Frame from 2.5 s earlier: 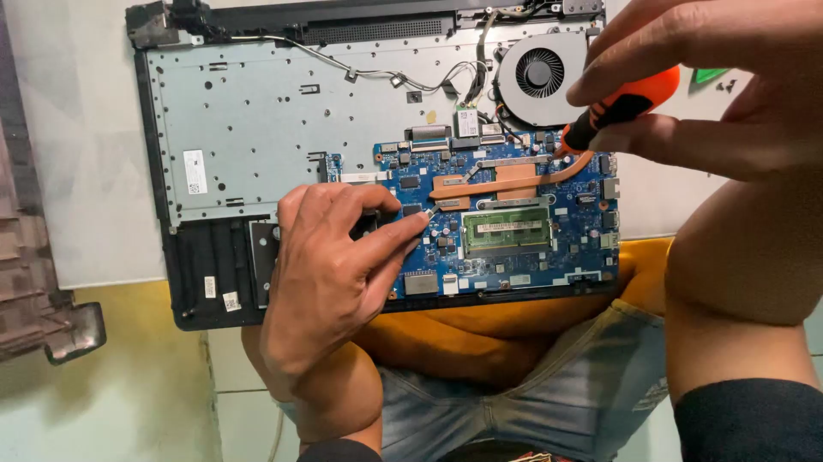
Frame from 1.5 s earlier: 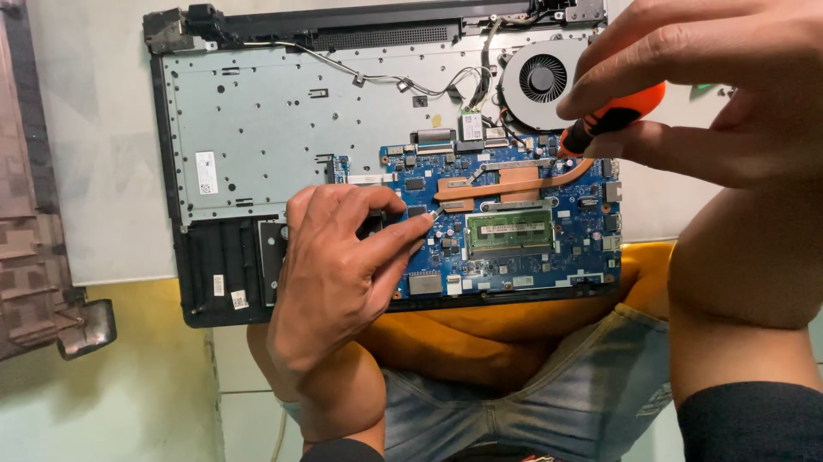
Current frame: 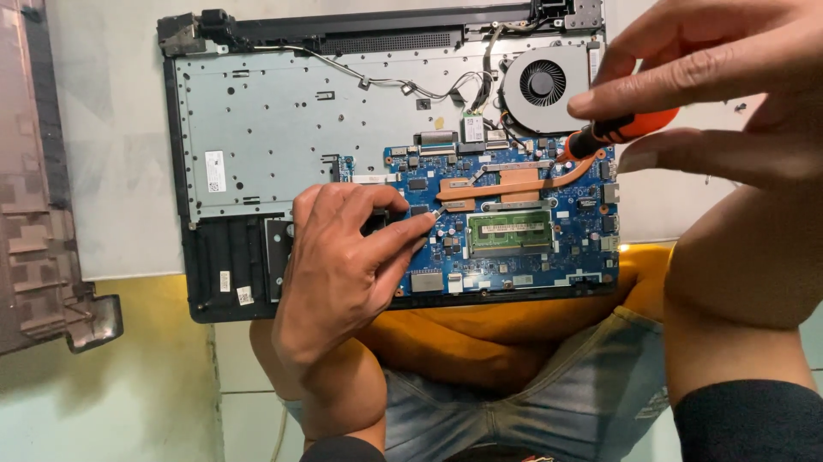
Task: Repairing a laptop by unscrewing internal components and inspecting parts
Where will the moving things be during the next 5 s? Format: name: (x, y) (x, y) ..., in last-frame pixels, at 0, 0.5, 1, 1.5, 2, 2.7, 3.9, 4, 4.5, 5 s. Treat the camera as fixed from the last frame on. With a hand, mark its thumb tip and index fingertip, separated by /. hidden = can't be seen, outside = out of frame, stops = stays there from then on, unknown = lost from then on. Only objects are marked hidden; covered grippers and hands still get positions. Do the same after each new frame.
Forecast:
orange and black screwdriver: (617, 127) (619, 129) (625, 139) (622, 130) (622, 138) (642, 159) (619, 193) (620, 200) (633, 203) (625, 196)
right hand: (625, 167)/(576, 97) (635, 165)/(577, 99) (633, 182)/(584, 128) (645, 166)/(586, 98) (639, 180)/(600, 123) (656, 202)/(616, 131) (625, 226)/(577, 195) (646, 240)/(577, 196) (646, 250)/(611, 210) (656, 215)/(593, 192)

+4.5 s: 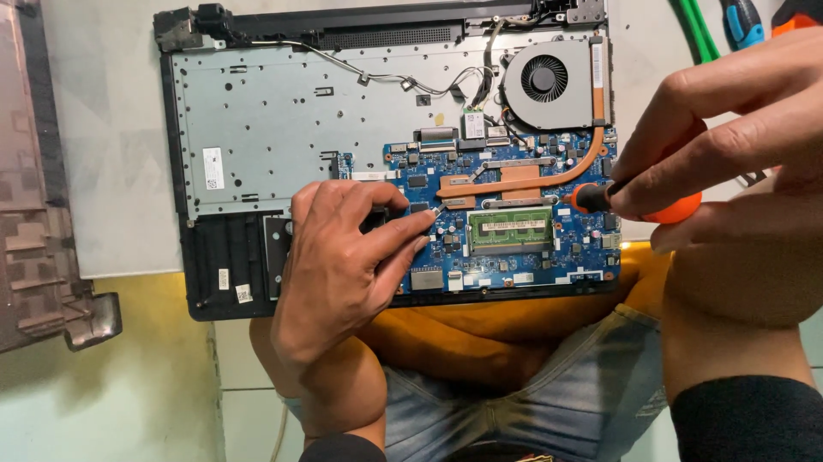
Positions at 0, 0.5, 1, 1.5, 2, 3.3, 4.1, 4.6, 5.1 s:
orange and black screwdriver: (635, 201) (627, 194) (626, 182) (627, 176) (633, 177) (632, 183) (631, 174) (631, 154) (625, 157)
right hand: (648, 249)/(613, 209) (659, 214)/(594, 190) (666, 209)/(592, 174) (658, 224)/(609, 193) (657, 217)/(607, 171) (669, 215)/(603, 173) (663, 196)/(607, 165) (634, 194)/(594, 148) (623, 208)/(570, 142)

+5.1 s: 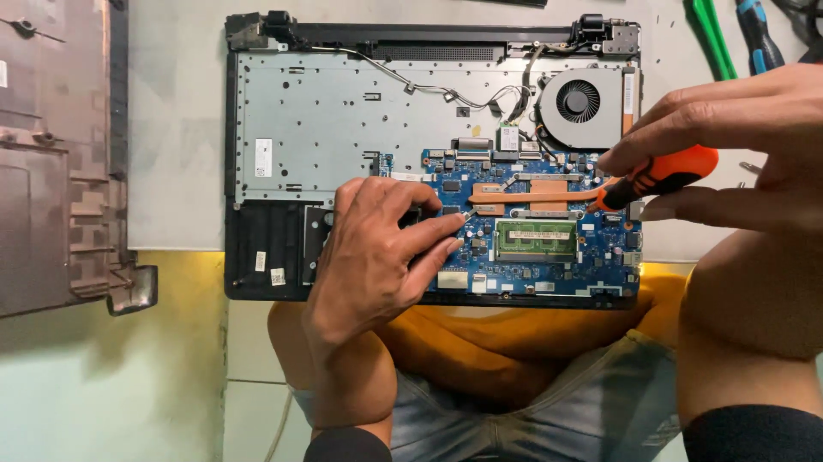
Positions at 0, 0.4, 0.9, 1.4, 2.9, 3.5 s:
orange and black screwdriver: (653, 177) (647, 174) (643, 170) (648, 165) (569, 51) (561, 61)
right hand: (648, 224)/(602, 160) (633, 213)/(595, 156) (628, 208)/(589, 144) (633, 201)/(591, 140) (582, 58)/outside (564, 69)/(567, 6)

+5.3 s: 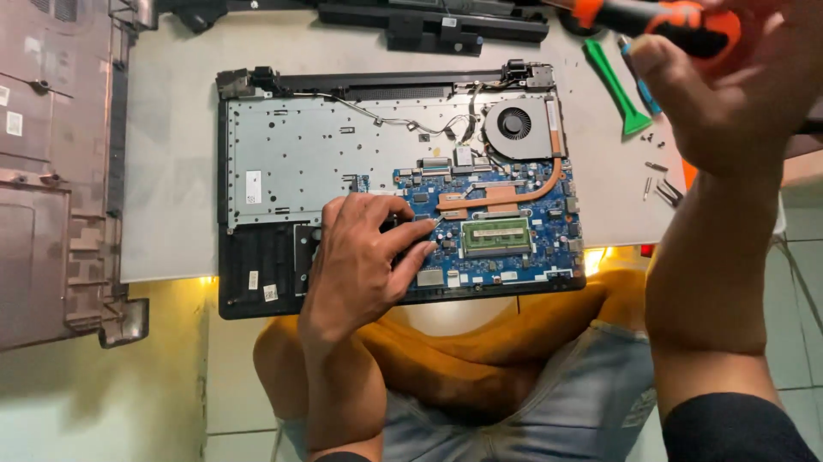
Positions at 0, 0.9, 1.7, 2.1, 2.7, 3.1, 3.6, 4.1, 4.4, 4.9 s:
left hand: (432, 245)/(433, 224) (390, 251)/(381, 216) (320, 246)/(266, 206) (337, 242)/(259, 195) (345, 245)/(261, 196) (326, 234)/(269, 203) (320, 233)/(272, 205) (318, 221)/(284, 194) (356, 216)/(358, 180) (361, 233)/(367, 194)

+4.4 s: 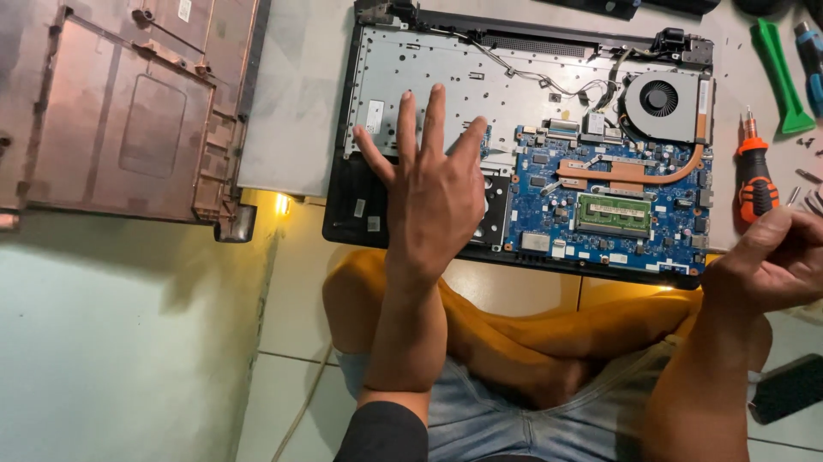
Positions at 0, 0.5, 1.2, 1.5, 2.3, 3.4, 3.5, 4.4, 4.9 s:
left hand: (471, 160)/(481, 123) (473, 177)/(487, 139) (472, 183)/(489, 142) (475, 178)/(494, 141) (474, 187)/(479, 128) (457, 178)/(448, 120) (458, 184)/(448, 130) (443, 179)/(438, 139) (439, 169)/(432, 130)
right hand: (783, 217)/(778, 217) (787, 218)/(775, 224) (788, 215)/(784, 225) (785, 212)/(782, 224) (786, 216)/(780, 220) (780, 214)/(804, 229) (786, 212)/(780, 218) stops

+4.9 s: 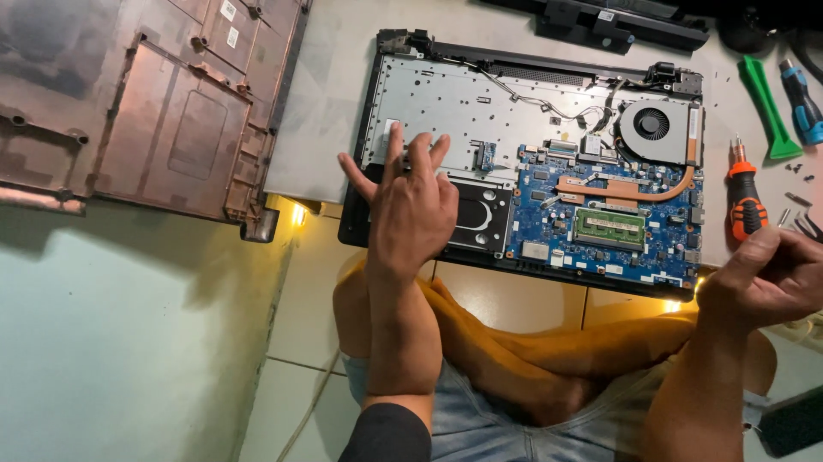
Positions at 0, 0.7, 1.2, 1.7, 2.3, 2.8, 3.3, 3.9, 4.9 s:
round black parts container: (747, 30) (747, 30) (747, 30) (747, 30) (753, 22) (771, 80) (704, 355) (711, 406) (704, 408)
small black wired part with white label: hidden hidden hidden hidden hidden hidden (662, 342) (671, 401) (718, 414)
left hand: (444, 182)/(439, 147) (455, 185)/(450, 141) (470, 189)/(462, 145) (473, 187)/(458, 135) (471, 183)/(441, 136) (505, 200)/(489, 159) (663, 413)/(635, 282) (679, 450)/(669, 359) (670, 448)/(660, 356)
right hand: (772, 233)/(770, 239) (769, 232)/(769, 240) (767, 230)/(765, 238) (821, 126)/(821, 126) (768, 25)/(772, 15) (777, 101)/(787, 90) (748, 363)/(716, 365) (725, 415)/(738, 401) (769, 414)/(801, 416)

